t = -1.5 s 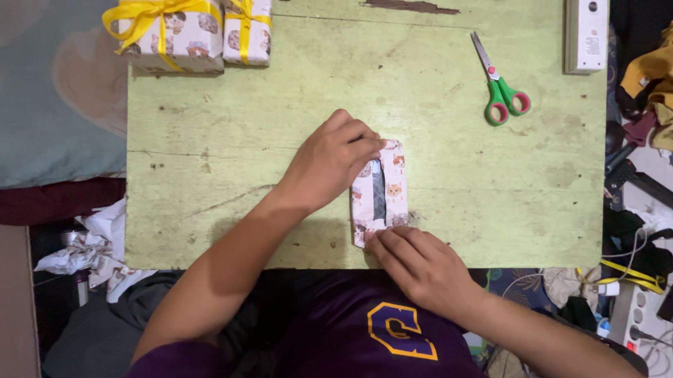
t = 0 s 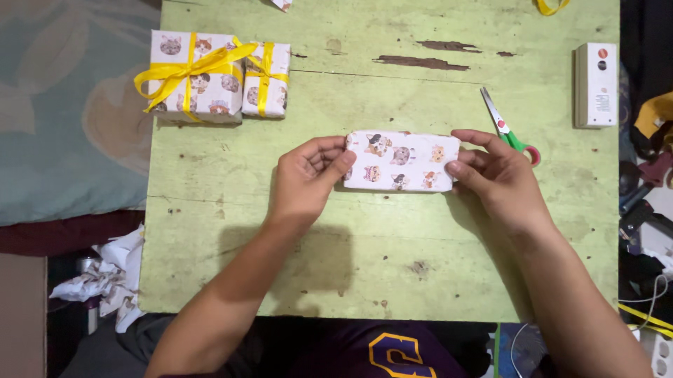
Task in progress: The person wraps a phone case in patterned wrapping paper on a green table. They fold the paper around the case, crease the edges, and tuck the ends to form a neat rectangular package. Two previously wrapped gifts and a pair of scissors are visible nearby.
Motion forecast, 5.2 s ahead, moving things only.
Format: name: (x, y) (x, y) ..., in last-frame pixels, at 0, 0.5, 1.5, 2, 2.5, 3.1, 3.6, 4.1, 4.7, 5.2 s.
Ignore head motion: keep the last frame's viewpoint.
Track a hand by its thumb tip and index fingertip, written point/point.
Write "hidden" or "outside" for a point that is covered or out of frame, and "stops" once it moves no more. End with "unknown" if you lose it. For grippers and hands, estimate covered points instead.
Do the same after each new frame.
left hand: (350, 157)/(347, 140) (353, 157)/(348, 150) (373, 197)/(378, 126) (372, 194)/(376, 128) (371, 191)/(381, 137) (381, 194)/(391, 123) (381, 198)/(405, 121) (381, 198)/(399, 123) (380, 200)/(393, 130) (379, 201)/(393, 131)
right hand: (453, 167)/(452, 137) (453, 169)/(460, 148) (423, 193)/(436, 155) (423, 198)/(426, 137) (424, 193)/(426, 139) (421, 200)/(422, 141) (395, 195)/(392, 141) (422, 197)/(430, 143) (442, 203)/(442, 145) (447, 207)/(454, 128)

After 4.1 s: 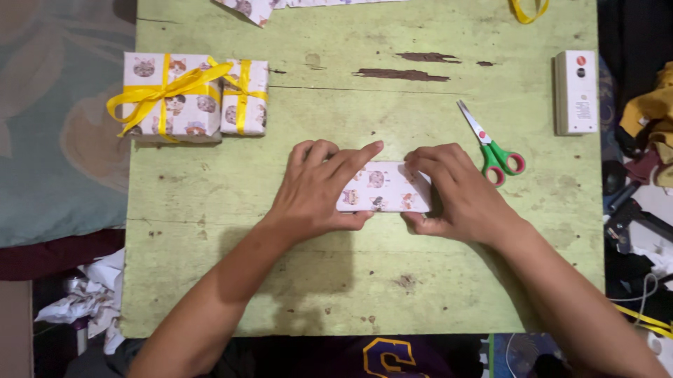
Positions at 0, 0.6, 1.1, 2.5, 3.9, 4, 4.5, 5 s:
phone case wrapped in cat-print paper: (377, 187) (379, 187) (378, 187) (380, 180) (386, 174) (385, 174) (389, 172) (394, 173)
left hand: (367, 217)/(379, 143) (366, 218)/(374, 150) (365, 219)/(374, 151) (369, 213)/(373, 159) (333, 157)/(336, 141) (329, 160)/(344, 147) (329, 168)/(334, 133) (335, 174)/(330, 156)
right hand: (407, 214)/(411, 162) (427, 220)/(423, 163) (433, 223)/(435, 145) (432, 190)/(429, 167) (445, 182)/(449, 157) (444, 184)/(447, 157) (448, 181)/(451, 155) (456, 170)/(447, 154)

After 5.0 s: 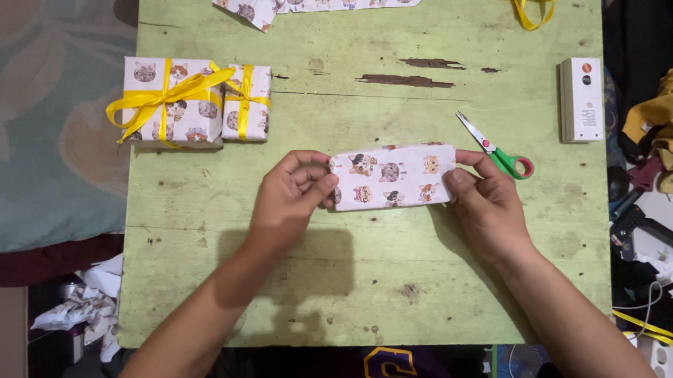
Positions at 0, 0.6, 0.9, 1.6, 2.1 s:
left hand: (333, 178)/(328, 160) (338, 183)/(332, 166) (335, 186)/(328, 160) (363, 217)/(381, 143) (358, 182)/(344, 138)
right hand: (454, 175)/(446, 159) (438, 189)/(439, 176) (437, 192)/(444, 167) (419, 219)/(424, 178) (390, 233)/(413, 180)

